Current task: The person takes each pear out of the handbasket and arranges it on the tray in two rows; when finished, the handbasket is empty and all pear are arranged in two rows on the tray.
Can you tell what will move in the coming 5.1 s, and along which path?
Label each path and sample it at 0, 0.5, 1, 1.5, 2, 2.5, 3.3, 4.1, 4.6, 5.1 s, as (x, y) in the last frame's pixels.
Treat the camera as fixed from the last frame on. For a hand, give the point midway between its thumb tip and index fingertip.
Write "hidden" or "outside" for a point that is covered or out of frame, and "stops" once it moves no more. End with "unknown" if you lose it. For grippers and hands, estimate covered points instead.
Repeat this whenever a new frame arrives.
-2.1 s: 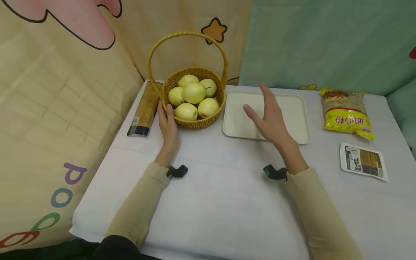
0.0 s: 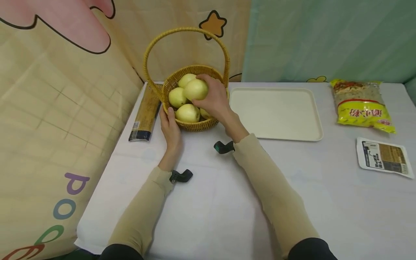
pale yellow-green pear: (196, 90) (205, 87) (244, 80) (251, 90) (250, 93) (245, 93) (238, 93) (241, 90) stops
right hand: (192, 88) (202, 86) (240, 78) (250, 87) (250, 89) (248, 90) (245, 84) (227, 80) (209, 96) (204, 104)

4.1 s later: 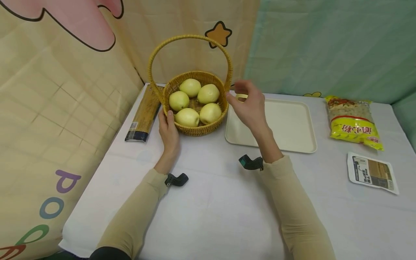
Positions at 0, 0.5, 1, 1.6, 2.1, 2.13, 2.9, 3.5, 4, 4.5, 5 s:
pale yellow-green pear: (210, 113) (210, 113) (210, 113) (208, 114) (204, 116) (203, 116) (200, 116) (203, 112) (216, 103) (245, 99) (276, 90)
right hand: (229, 88) (210, 102) (205, 110) (203, 109) (199, 115) (199, 116) (195, 116) (198, 108) (212, 97) (243, 94) (275, 83)

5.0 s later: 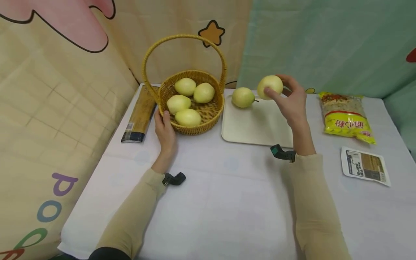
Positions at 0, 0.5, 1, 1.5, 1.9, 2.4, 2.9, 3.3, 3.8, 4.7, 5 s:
pale yellow-green pear: (270, 87) (269, 102) (263, 102) (261, 102) (261, 102) (265, 101) stops
right hand: (269, 81) (269, 95) (262, 98) (264, 97) (259, 99) (264, 97) (268, 88) (261, 80) (245, 80) (221, 96) (216, 100)

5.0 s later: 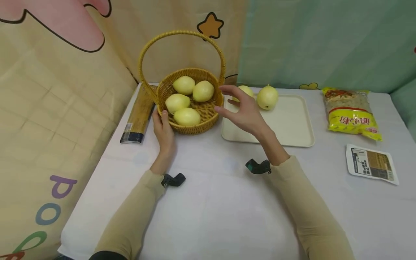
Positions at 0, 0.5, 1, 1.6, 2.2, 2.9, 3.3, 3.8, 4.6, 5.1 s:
pale yellow-green pear: (187, 117) (187, 117) (187, 117) (185, 116) (185, 116) (189, 104) (229, 92) (282, 84) (298, 98) (297, 99)
right hand: (215, 98) (199, 105) (184, 112) (184, 118) (185, 120) (187, 102) (228, 89) (284, 78) (299, 91) (301, 91)

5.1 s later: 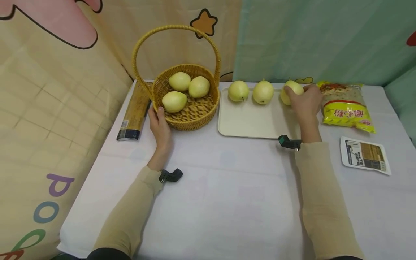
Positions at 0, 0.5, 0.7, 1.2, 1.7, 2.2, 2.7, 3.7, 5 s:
pale yellow-green pear: (174, 102) (174, 102) (174, 102) (174, 102) (174, 102) (174, 102) (175, 110) (175, 108) (233, 113)
right hand: (296, 85) (299, 68) (288, 64) (242, 78) (199, 84) (175, 77) (172, 91) (172, 105) (233, 106)

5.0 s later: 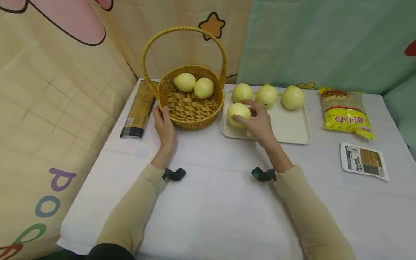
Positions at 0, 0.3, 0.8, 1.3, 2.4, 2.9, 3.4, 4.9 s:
pale yellow-green pear: (203, 88) (203, 88) (203, 88) (203, 88) (203, 88) (203, 88) (202, 88) (179, 105)
right hand: (237, 108) (235, 114) (238, 111) (247, 103) (215, 86) (199, 75) (195, 84) (183, 102)

